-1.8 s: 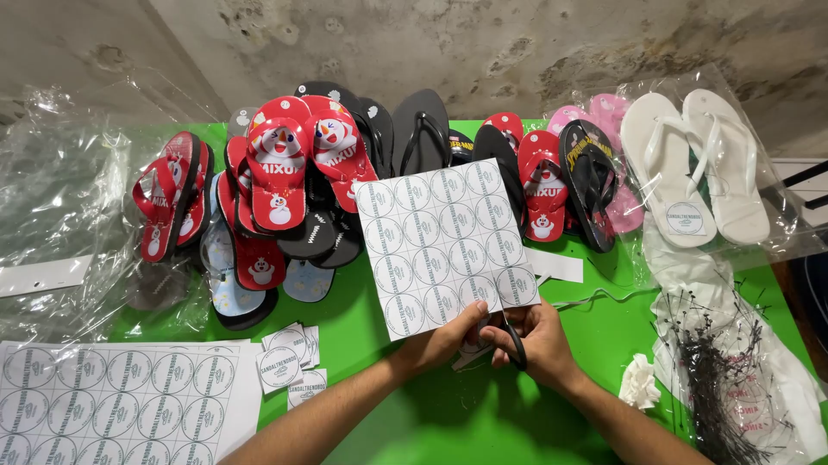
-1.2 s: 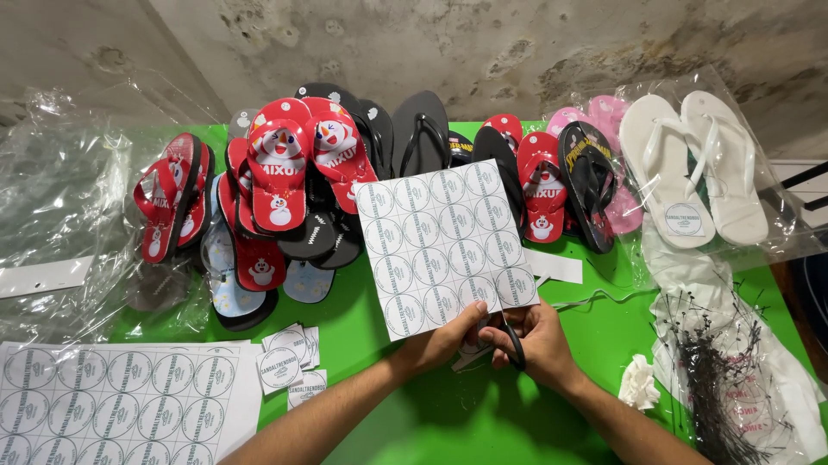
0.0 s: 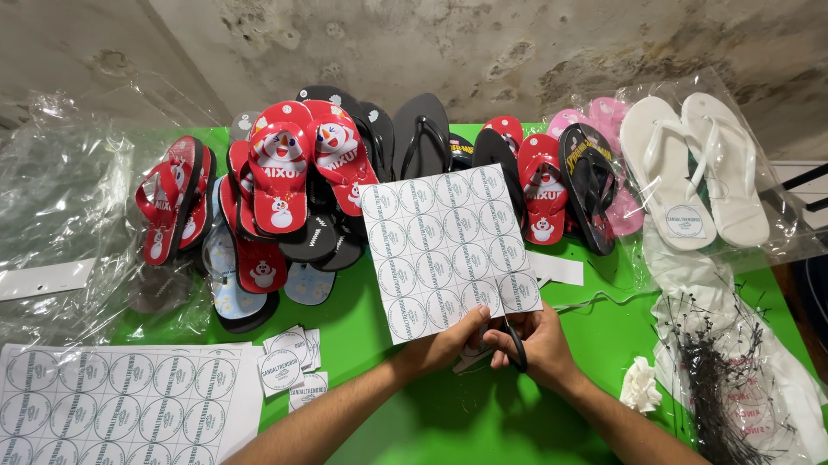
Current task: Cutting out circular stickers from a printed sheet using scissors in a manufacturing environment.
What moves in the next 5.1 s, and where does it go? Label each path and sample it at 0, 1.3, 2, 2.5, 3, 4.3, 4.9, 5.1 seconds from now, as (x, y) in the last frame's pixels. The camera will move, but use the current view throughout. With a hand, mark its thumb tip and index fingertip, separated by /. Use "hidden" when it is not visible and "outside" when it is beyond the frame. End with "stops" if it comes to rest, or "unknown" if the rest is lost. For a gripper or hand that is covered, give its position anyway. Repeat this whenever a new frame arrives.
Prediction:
printed sticker sheet: (449, 253) (450, 252) (450, 253) (449, 253) (444, 251) (414, 244) (424, 238) (433, 230)
black-handled scissors: (511, 335) (512, 333) (513, 336) (512, 334) (513, 333) (524, 325) (517, 325) (525, 316)
single square sticker: hidden hidden hidden hidden (510, 297) (482, 320) hidden hidden
left hand: (487, 308)/(471, 344) (485, 307)/(471, 339) (486, 308)/(472, 343) (487, 307)/(470, 335) (486, 307)/(476, 332) (441, 290)/(460, 328) (464, 286)/(469, 324) (462, 287)/(467, 323)
right hand: (484, 339)/(491, 310) (485, 335)/(490, 304) (486, 336)/(493, 307) (485, 336)/(495, 304) (487, 338)/(495, 304) (509, 331)/(493, 318) (493, 338)/(487, 300) (500, 324)/(496, 284)

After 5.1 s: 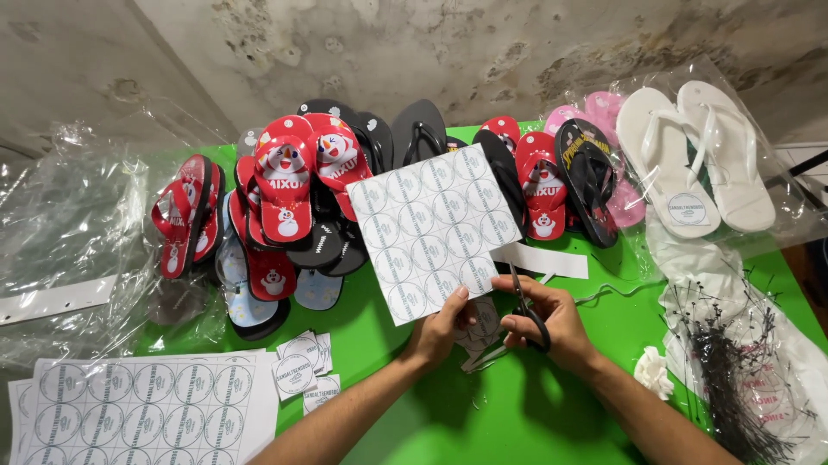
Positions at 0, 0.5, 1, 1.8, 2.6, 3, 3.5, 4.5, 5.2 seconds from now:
printed sticker sheet: (433, 232) (449, 222) (439, 219) (455, 225) stops
black-handled scissors: (527, 313) (532, 310) (510, 331) stops
left hand: (464, 287)/(471, 322) (462, 288)/(470, 320) (468, 285)/(459, 323) (480, 289)/(484, 311) (481, 290)/(480, 310) (480, 290)/(482, 306) (480, 290)/(479, 306) (474, 288)/(476, 310) (477, 290)/(482, 306)
right hand: (502, 321)/(497, 283) (505, 316)/(504, 276) (486, 346)/(494, 321) (481, 340)/(493, 323) (483, 339)/(493, 322) (483, 338)/(490, 321) (484, 338)/(491, 320) (484, 339)/(490, 318) (484, 339)/(490, 305)

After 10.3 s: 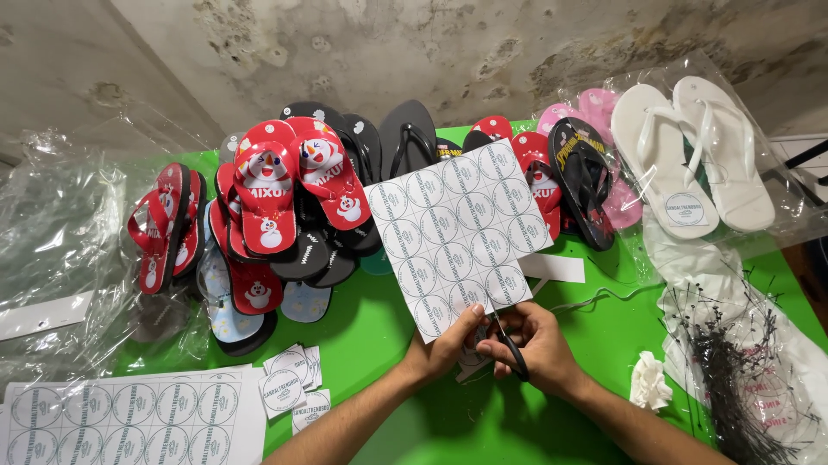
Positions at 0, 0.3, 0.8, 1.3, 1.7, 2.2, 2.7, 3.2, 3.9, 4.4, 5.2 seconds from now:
left hand: (478, 304)/(484, 314) (479, 305)/(483, 320) (480, 308)/(484, 325) (480, 309)/(484, 324) (479, 310)/(485, 320) (480, 308)/(484, 322) (479, 312)/(487, 327) (479, 311)/(488, 330) (479, 312)/(488, 330) (480, 312)/(479, 334) (480, 313)/(478, 335)

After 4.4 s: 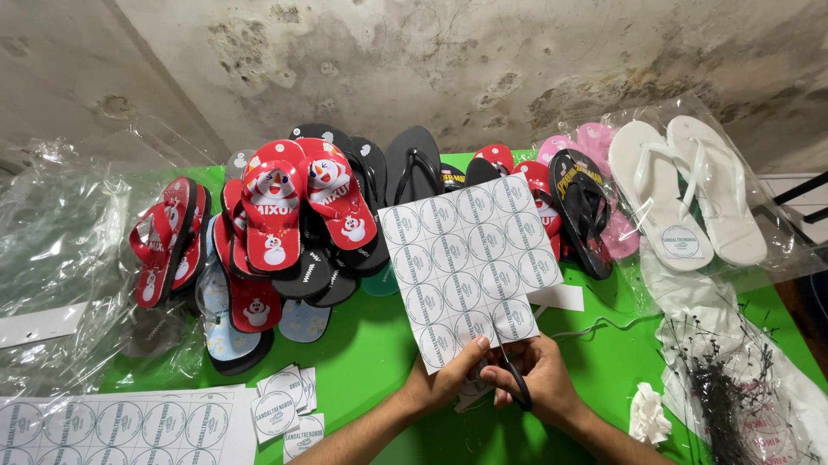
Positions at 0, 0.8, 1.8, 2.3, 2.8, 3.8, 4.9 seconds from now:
left hand: (483, 337)/(481, 359) (482, 338)/(480, 361) (481, 340)/(485, 335) (500, 325)/(490, 357) (494, 327)/(483, 361) (494, 330)/(483, 364) (488, 338)/(478, 360)

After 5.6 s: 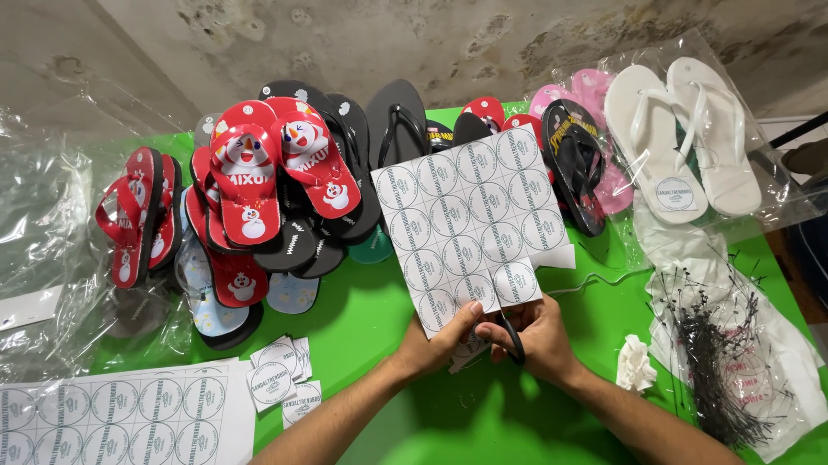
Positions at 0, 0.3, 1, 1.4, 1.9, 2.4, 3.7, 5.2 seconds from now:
printed sticker sheet: (468, 229) (469, 229) (432, 222) (416, 209) (446, 206) (456, 214) (471, 229) (468, 227)
black-handled scissors: (506, 324) (505, 324) (491, 341) (492, 346) (491, 327) (490, 330) (495, 327) (493, 323)
left hand: (477, 303)/(471, 324) (477, 305)/(470, 323) (428, 291)/(456, 323) (449, 282)/(455, 283) (435, 280)/(419, 269) (447, 278)/(440, 278) (451, 286)/(437, 263) (455, 286)/(443, 262)
right hand: (478, 331)/(485, 313) (479, 332)/(487, 312) (469, 358)/(470, 306) (470, 369)/(467, 321) (469, 342)/(470, 299) (470, 350)/(465, 312) (480, 342)/(468, 311) (477, 335)/(473, 324)

